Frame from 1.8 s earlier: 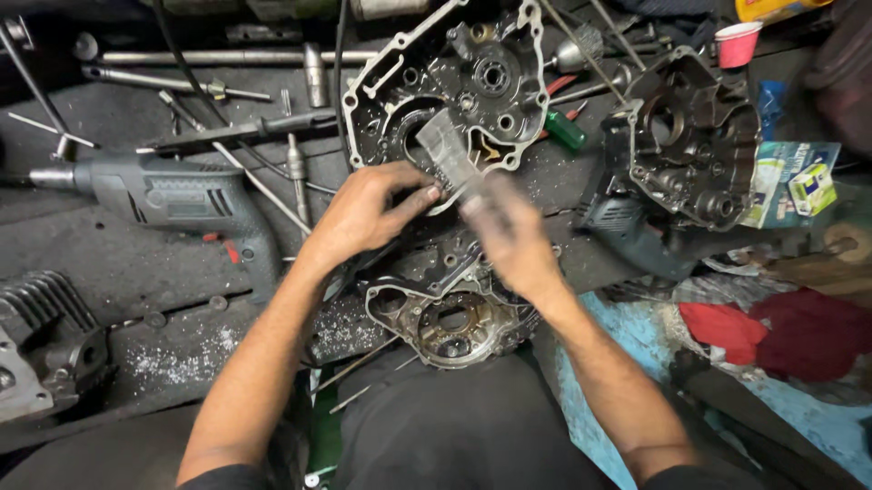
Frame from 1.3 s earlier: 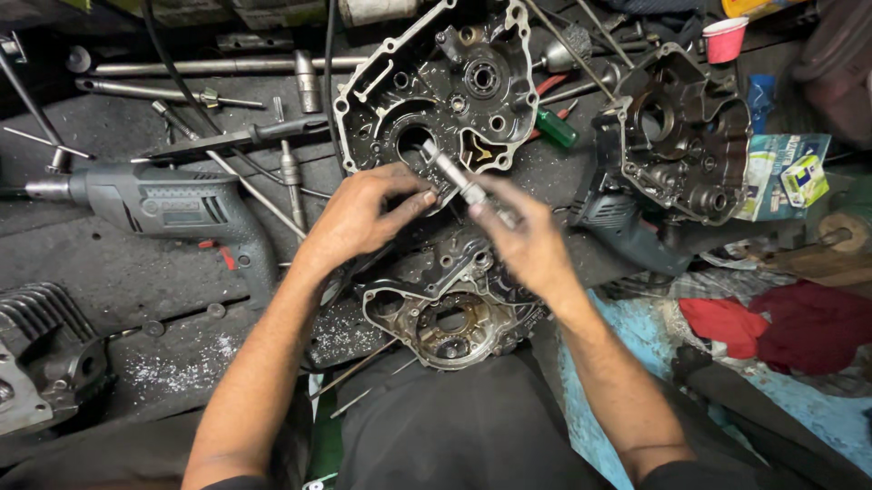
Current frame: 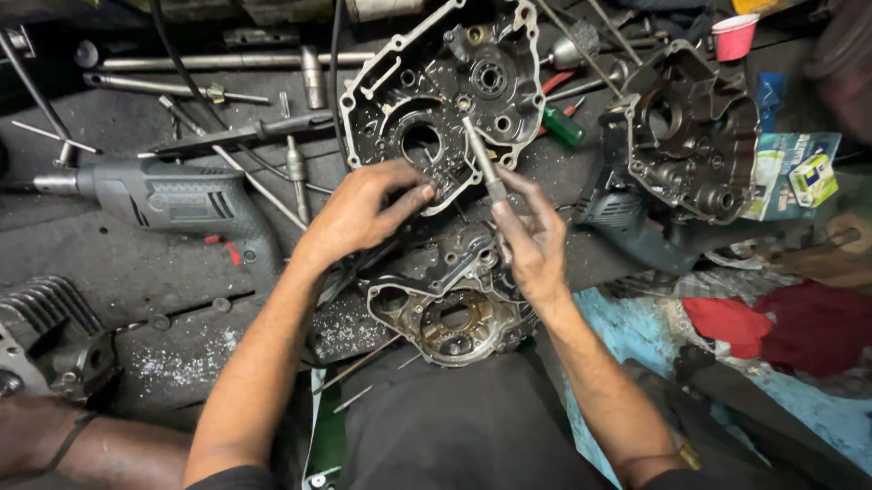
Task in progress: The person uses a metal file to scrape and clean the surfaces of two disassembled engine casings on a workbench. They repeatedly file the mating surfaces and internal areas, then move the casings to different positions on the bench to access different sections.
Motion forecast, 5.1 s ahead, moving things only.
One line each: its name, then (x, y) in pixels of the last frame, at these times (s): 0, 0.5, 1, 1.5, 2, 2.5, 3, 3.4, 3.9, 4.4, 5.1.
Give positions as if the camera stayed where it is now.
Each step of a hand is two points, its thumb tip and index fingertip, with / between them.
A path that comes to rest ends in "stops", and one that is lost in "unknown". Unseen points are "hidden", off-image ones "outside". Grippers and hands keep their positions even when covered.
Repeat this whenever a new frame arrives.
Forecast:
steel punch with knurled grip: (492, 180) (487, 196) (512, 213) (552, 227) (571, 244) (535, 205) (536, 189) stops
dark blue-grey rag: hidden hidden hidden hidden hidden hidden outside outside (369, 173) (404, 177) (556, 159)
left hand: (429, 195)/(427, 186) (428, 194)/(427, 186) (378, 185)/(387, 181) (359, 216)/(348, 205) (349, 175)/(342, 181) (360, 212)/(334, 232) (331, 270)/(323, 258) (322, 341)/(314, 337) (381, 215)/(338, 186) (388, 212)/(342, 189) (401, 218)/(350, 204)
right hand: (496, 206)/(500, 168) (490, 224)/(495, 187) (516, 242)/(522, 206) (554, 253)/(560, 217) (572, 264)/(578, 231) (530, 235)/(545, 195) (682, 19)/outside outside (433, 197)/(387, 187) (467, 189)/(444, 177) (586, 147)/(565, 115)

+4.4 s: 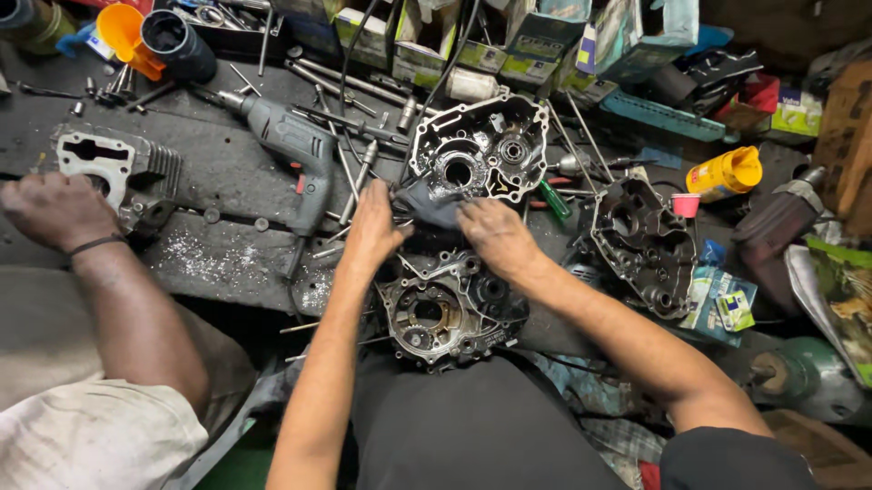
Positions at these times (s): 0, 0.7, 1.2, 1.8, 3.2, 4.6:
dark blue-grey rag: (433, 206) (545, 216) (473, 237) (479, 258) (686, 180) (686, 180)
left hand: (410, 229)/(388, 192) (418, 232)/(388, 204) (421, 234)/(398, 208) (422, 235)/(400, 204) (446, 275)/(445, 266) (339, 140)/(332, 144)
right hand: (475, 226)/(462, 211) (562, 191)/(555, 173) (488, 253)/(464, 231) (482, 269)/(464, 233) (513, 286)/(510, 267) (542, 334)/(544, 318)

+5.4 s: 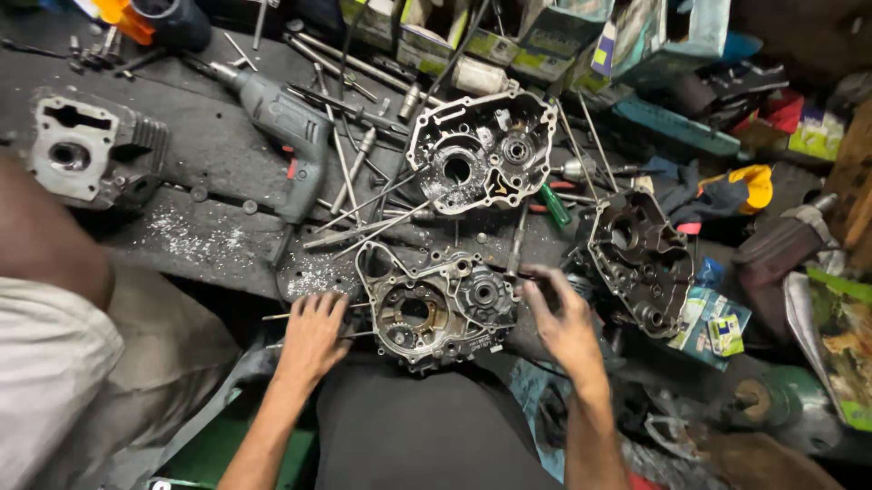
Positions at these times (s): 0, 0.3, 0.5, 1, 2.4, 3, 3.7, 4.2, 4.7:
open crankcase half with bright rim and long studs: (482, 150) (482, 150) (482, 150) (482, 150) (482, 150) (482, 150) (482, 150) (482, 150) (489, 202)
grey crankcase half with brown-stained bore: (439, 308) (445, 311) (432, 332) (320, 306) (500, 151) (690, 191) (683, 200) stops
long dark metal file: (347, 109) (347, 109) (347, 109) (347, 109) (347, 109) (347, 109) (344, 116) (506, 246) (581, 403)
left hand: (347, 342)/(344, 296) (355, 353)/(349, 318) (348, 380)/(334, 352) (323, 413)/(287, 388) (405, 223)/(404, 178) (624, 168)/(629, 156) (360, 152)/(376, 116) (457, 338)/(499, 338) (466, 338)/(453, 308)
right hand: (528, 286)/(528, 269) (547, 249)/(541, 229) (571, 234)/(563, 225) (397, 231)/(372, 238) (486, 350)/(480, 342) (492, 351)/(507, 318) (547, 322)/(561, 303) (566, 325)/(517, 300) (552, 424)/(552, 403)

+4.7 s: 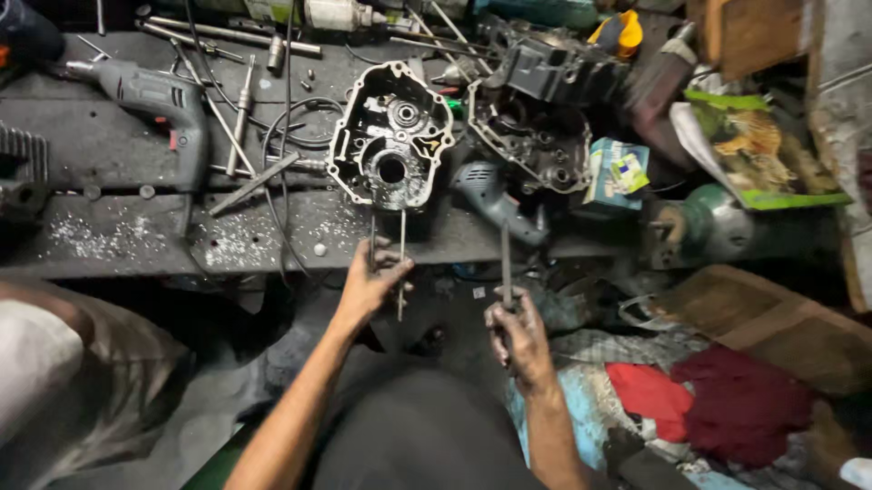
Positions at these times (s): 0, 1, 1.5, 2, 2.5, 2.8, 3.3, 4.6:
open crankcase half with bright rim and long studs: (392, 136) (363, 231) (366, 185) (376, 188) stops
long dark metal file: (507, 272) (492, 263) (472, 274) (398, 247) (403, 258) (402, 256) (404, 263) (407, 255)
left hand: (404, 266)/(388, 245) (379, 369)/(361, 344) (383, 325)/(363, 286) (388, 263)/(403, 279) (406, 268)/(392, 291) (408, 269)/(395, 292) (408, 271)/(399, 292) (411, 267)/(407, 287)
right hand: (497, 311)/(496, 295) (485, 294)/(488, 283) (476, 299)/(472, 295) (418, 278)/(424, 265) (423, 282)/(428, 276) stops

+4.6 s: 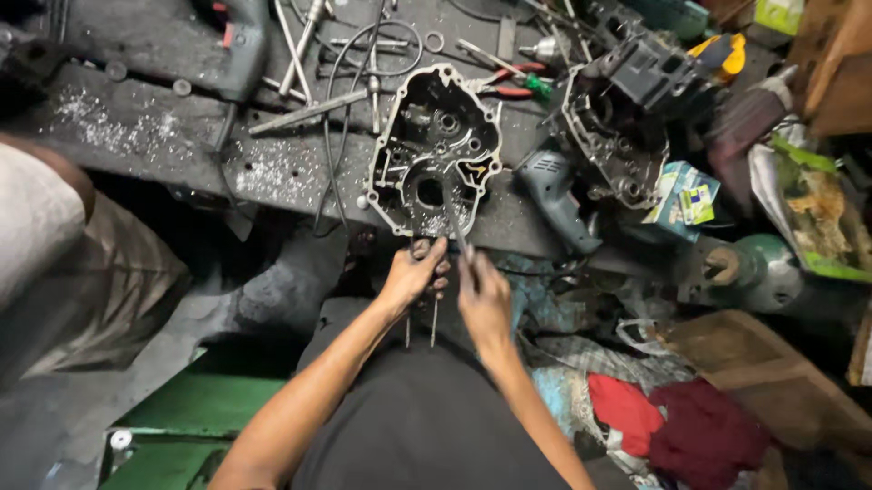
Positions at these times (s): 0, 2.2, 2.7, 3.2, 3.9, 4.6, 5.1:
long dark metal file: (458, 231) hidden hidden hidden (460, 226) (454, 231) (460, 257)

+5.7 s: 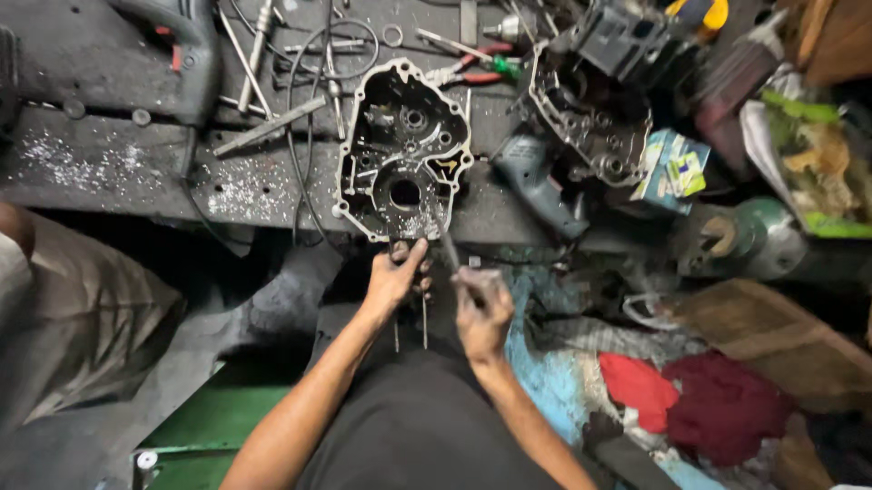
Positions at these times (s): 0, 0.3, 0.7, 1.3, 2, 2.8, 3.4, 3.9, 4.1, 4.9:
long dark metal file: (451, 256) (441, 247) (426, 219) (440, 246) (432, 230) (442, 249) (436, 237) (447, 258) (443, 247) (439, 245)
left hand: (423, 244)/(404, 262) (421, 245)/(402, 263) (423, 246)/(409, 265) (423, 245)/(405, 264) (425, 240)/(416, 264) (427, 240)/(420, 259) (426, 242)/(417, 259) (427, 244)/(424, 256) stops
right hand: (458, 270)/(461, 267) (449, 265)/(454, 259) (444, 258)/(447, 253) (451, 269)/(456, 265) (445, 256)/(450, 250) (446, 261)/(451, 257) stops

